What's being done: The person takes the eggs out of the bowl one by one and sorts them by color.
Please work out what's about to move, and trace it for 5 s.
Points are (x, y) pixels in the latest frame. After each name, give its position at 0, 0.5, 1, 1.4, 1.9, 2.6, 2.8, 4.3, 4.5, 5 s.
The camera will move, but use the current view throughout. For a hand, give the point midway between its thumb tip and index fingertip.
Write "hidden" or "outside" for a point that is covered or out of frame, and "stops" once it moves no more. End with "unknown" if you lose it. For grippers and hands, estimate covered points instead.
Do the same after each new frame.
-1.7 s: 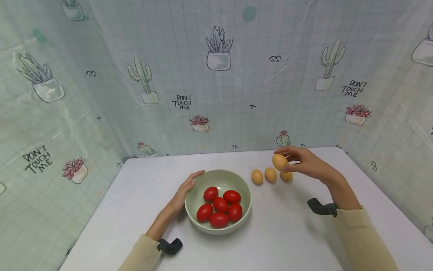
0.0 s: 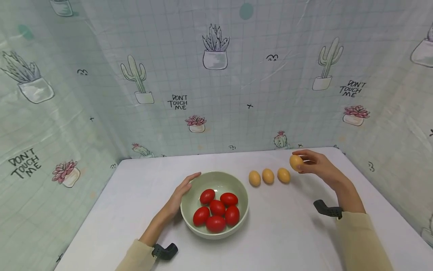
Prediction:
yellow egg: (296, 163) (300, 163) (302, 169) (300, 172) (300, 174) (300, 175) (299, 175) (296, 176) stops
right hand: (294, 159) (297, 161) (298, 167) (298, 171) (297, 172) (298, 173) (300, 173) (294, 162) (289, 159) (275, 160)

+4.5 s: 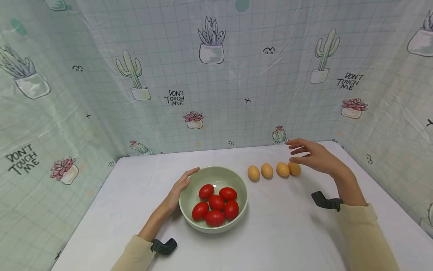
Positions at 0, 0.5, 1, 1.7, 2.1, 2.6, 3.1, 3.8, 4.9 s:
red egg: (200, 211) (200, 211) (200, 211) (200, 211) (200, 211) (199, 211) (198, 213) (198, 210) (213, 179)
right hand: (286, 153) (272, 153) (238, 166) (197, 191) (195, 200) (194, 210) (195, 214) (195, 213) (208, 182)

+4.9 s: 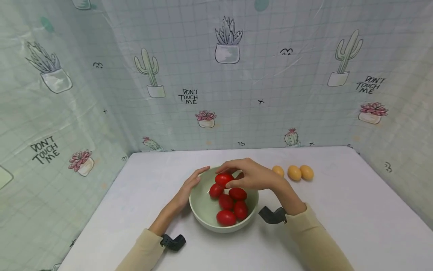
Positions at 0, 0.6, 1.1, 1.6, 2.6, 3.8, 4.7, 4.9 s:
red egg: (224, 179) (246, 169) (267, 170) (275, 177) (271, 191) (271, 196) stops
right hand: (220, 182) (241, 171) (263, 173) (271, 179) (267, 194) (266, 198) stops

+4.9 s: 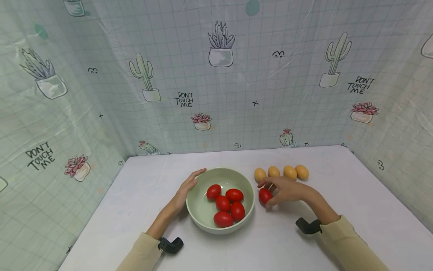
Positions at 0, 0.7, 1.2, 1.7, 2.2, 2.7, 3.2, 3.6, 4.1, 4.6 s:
right hand: (261, 198) (265, 186) (246, 181) (219, 174) (209, 180) (211, 186) (218, 192) (225, 193) stops

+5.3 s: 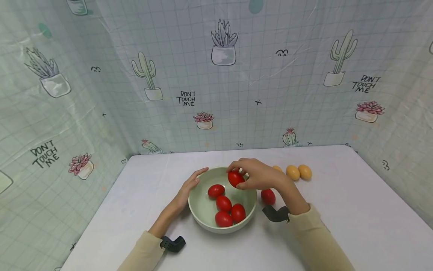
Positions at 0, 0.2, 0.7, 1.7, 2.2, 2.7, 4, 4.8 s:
red egg: (236, 178) (239, 174) (250, 171) (281, 177) (285, 185) (285, 192) stops
right hand: (231, 182) (234, 177) (246, 174) (278, 179) (281, 188) (282, 195) (282, 188) (262, 181)

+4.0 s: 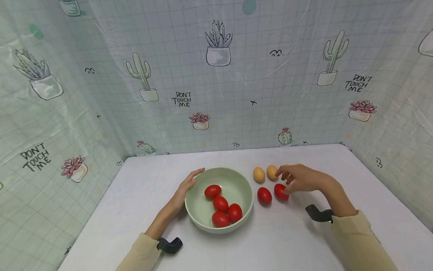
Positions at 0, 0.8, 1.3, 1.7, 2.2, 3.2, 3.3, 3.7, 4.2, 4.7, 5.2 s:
red egg: (221, 203) (221, 203) (221, 203) (221, 203) (219, 203) (219, 203) (219, 202) (222, 196) (226, 190) (230, 184) (238, 178)
right hand: (279, 187) (258, 181) (230, 189) (218, 200) (213, 206) (214, 208) (214, 206) (217, 200) (220, 194) (225, 188) (232, 182)

